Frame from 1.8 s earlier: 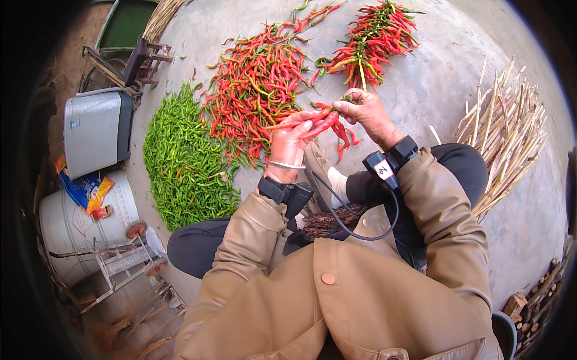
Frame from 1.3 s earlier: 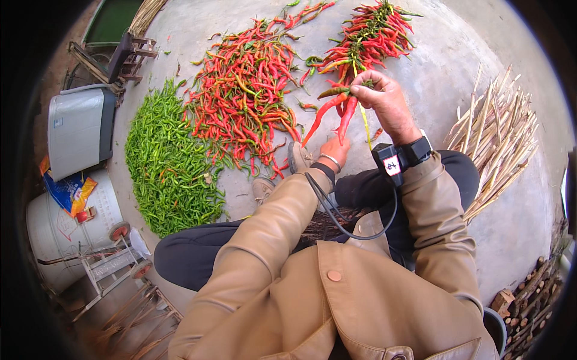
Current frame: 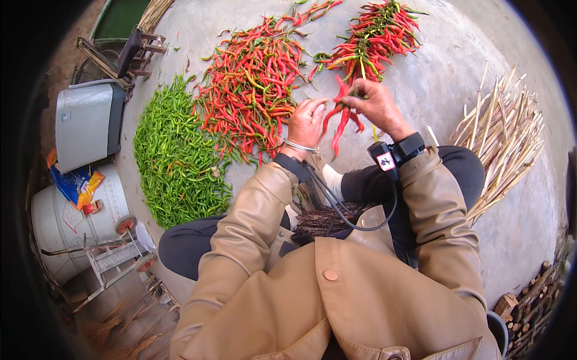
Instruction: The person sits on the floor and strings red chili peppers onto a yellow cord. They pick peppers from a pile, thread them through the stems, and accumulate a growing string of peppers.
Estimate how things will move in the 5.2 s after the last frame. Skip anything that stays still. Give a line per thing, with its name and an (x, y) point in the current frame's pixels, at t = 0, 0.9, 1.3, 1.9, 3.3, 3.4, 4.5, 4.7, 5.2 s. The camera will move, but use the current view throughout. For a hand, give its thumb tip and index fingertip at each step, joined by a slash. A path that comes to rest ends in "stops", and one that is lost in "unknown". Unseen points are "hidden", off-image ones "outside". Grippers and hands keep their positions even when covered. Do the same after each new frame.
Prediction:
small bunch of red chili peppers: (344, 110) (350, 98) (341, 116) (342, 114) (333, 123) (332, 123) (336, 107) (336, 108) (330, 119)
red chili pepper: hidden hidden hidden hidden hidden hidden (307, 120) (304, 118) (326, 109)
left hand: (323, 109)/(327, 104) (332, 128)/(330, 127) (324, 122)/(328, 106) (302, 104)/(309, 93) (262, 93)/(269, 91) (266, 93)/(272, 90) (300, 126)/(300, 124) (298, 121)/(297, 118) (320, 109)/(323, 98)
right hand: (345, 99)/(351, 99) (350, 90)/(359, 91) (339, 107)/(349, 105) (347, 98)/(352, 99) (335, 111)/(335, 105) (331, 113)/(331, 103) (344, 99)/(347, 98) (344, 99)/(347, 99) (334, 104)/(340, 107)

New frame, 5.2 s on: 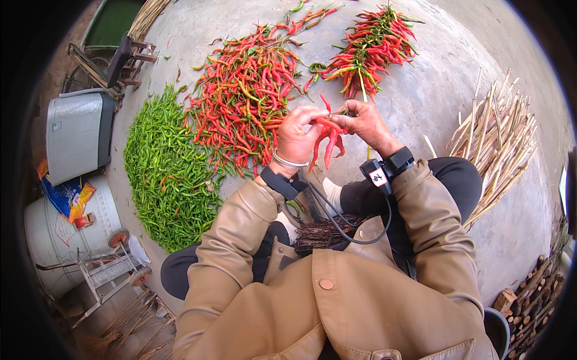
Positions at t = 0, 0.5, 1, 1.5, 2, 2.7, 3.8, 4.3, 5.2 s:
small bunch of red chili peppers: (330, 133) (337, 136) (338, 136) (338, 138) stops
left hand: (320, 123)/(324, 113) (325, 136)/(329, 127) (262, 120)/(263, 114) (236, 116)/(235, 114) (227, 83)/(226, 81) (241, 88)/(238, 84) (221, 94)/(219, 91) (228, 88)/(228, 86) (233, 92)/(232, 88)
right hand: (333, 118)/(340, 121) (335, 119)/(341, 123) (339, 124)/(344, 125) (340, 127)/(344, 127) (341, 130)/(345, 130) stops

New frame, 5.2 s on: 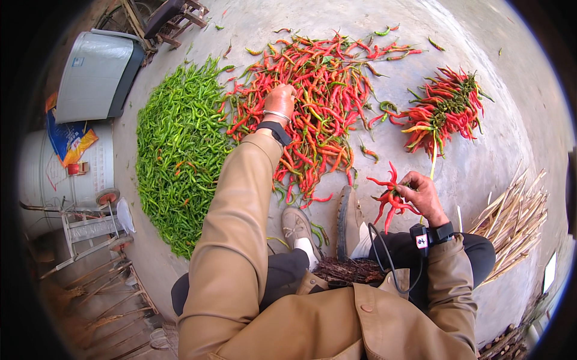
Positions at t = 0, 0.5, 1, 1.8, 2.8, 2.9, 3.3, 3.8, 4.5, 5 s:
small bunch of red chili peppers: (391, 195) (393, 194) (409, 204) (451, 197) (427, 165) (425, 166) (410, 191) (412, 168) (412, 200) (414, 194)
long string of red chili peppers: (444, 108) (444, 108) (444, 108) (444, 108) (444, 108) (452, 114) (443, 119) (444, 118) (444, 120) (445, 126)
yellow cord: (434, 160) (434, 160) (434, 160) (434, 160) (453, 216) (458, 226) (407, 160) (469, 201) (428, 178) (431, 183)
orange-red chili pepper: hidden (333, 137) (407, 161) (443, 164) hidden hidden hidden hidden hidden hidden
left hand: (291, 96)/(292, 92) (327, 137)/(334, 134) (397, 194)/(405, 193) (408, 151)/(411, 139) (441, 223)/(445, 219) (447, 217)/(453, 211) (393, 110)/(398, 113) (466, 198)/(461, 196) (421, 189)/(426, 181) (419, 177)/(424, 171)
right hand: (398, 188)/(401, 188) (395, 184)/(399, 183) (406, 185)/(402, 178) (455, 184)/(458, 181) (428, 158)/(434, 155) (424, 163)/(431, 161) (415, 181)/(421, 179) (411, 181)/(418, 162) (424, 178)/(429, 165) (442, 182)/(437, 186)

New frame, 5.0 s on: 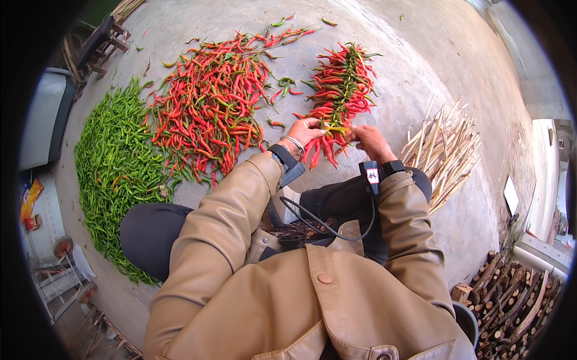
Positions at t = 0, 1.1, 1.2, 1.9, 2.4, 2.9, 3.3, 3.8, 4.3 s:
small bunch of red chili peppers: (325, 146) (325, 146) (323, 148) (330, 134) (336, 140) (341, 152) (335, 155) (331, 150) (331, 150)
yellow cord: (336, 130) (337, 139) hidden hidden hidden (362, 148) (363, 141) (363, 134) (364, 128)
left hand: (326, 131)/(330, 125) (328, 136)/(331, 132) (330, 137)/(333, 134) (329, 122)/(334, 124) (333, 134)/(335, 131) (339, 143)/(338, 134) (336, 145)/(337, 136) (295, 71)/(296, 68) (169, 225)/(170, 223)
right hand: (350, 129)/(347, 135) (352, 123)/(344, 130) (338, 129)/(330, 136) (338, 136)/(336, 132) (346, 132)/(341, 139) (370, 118)/(363, 122) (335, 129)/(332, 139) (374, 125)/(366, 125) (382, 122)/(379, 128)

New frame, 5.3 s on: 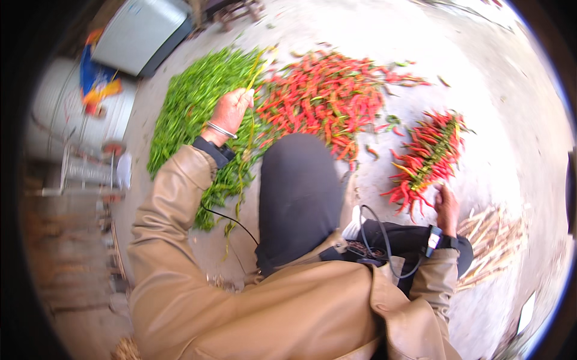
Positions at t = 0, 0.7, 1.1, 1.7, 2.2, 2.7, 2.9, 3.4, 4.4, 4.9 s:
yellow cord: (431, 184) (418, 178) (416, 177) (414, 175) (411, 173) (412, 174) (418, 176) (414, 161) (413, 168) (411, 164)
yellow cord: (251, 94) (409, 190) (390, 199) (433, 171) (397, 156) (508, 180) (467, 175) (410, 170) (402, 176) (404, 188)
left hand: (252, 93)/(249, 108) (370, 169)/(361, 162) (377, 168)/(382, 162) (420, 171)/(416, 174) (351, 7)/(355, 25) unknown
right hand: (444, 188)/(437, 189) (442, 182)/(436, 180) (431, 177)/(421, 184) (404, 184)/(399, 189) (422, 179)/(419, 186) (435, 174)/(423, 178) (443, 175)/(422, 172) (418, 175)/(416, 170) (406, 172)/(401, 171) (404, 180)/(401, 176)

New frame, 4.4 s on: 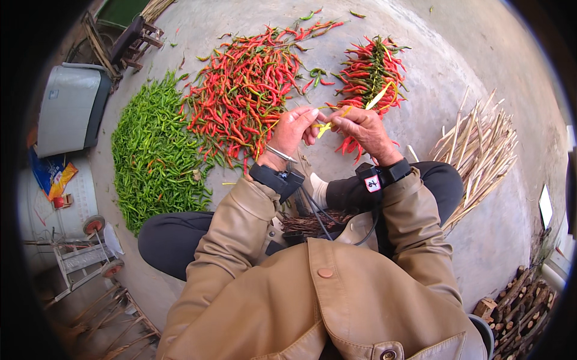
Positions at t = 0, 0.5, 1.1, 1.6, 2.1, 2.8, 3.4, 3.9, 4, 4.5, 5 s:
yellow cord: (344, 112) (338, 109) (381, 101) (385, 99) (386, 98) (386, 102) stops
yellow cord: (325, 128) (333, 140) (321, 114) (325, 109) (319, 111) (332, 122) (323, 124) (330, 128) (329, 123) (325, 114) (334, 120)
left hand: (316, 113)/(325, 118) (326, 136)/(321, 146) (315, 118)/(319, 119) (318, 111)/(324, 116) (316, 114)/(319, 114) (326, 128)/(328, 124) (321, 127)/(319, 126) (331, 124)/(332, 126) (331, 126)/(332, 126) (323, 121)/(323, 118) (333, 129)/(332, 124)
right hand: (337, 120)/(332, 122) (339, 130)/(333, 126) (333, 133)/(325, 121) (336, 126)/(330, 116) (336, 122)/(329, 114) (339, 115)/(336, 117) (330, 122)/(325, 120) (339, 115)/(334, 113) (337, 115)/(332, 112) (338, 115)/(334, 111) (342, 112)/(337, 110)

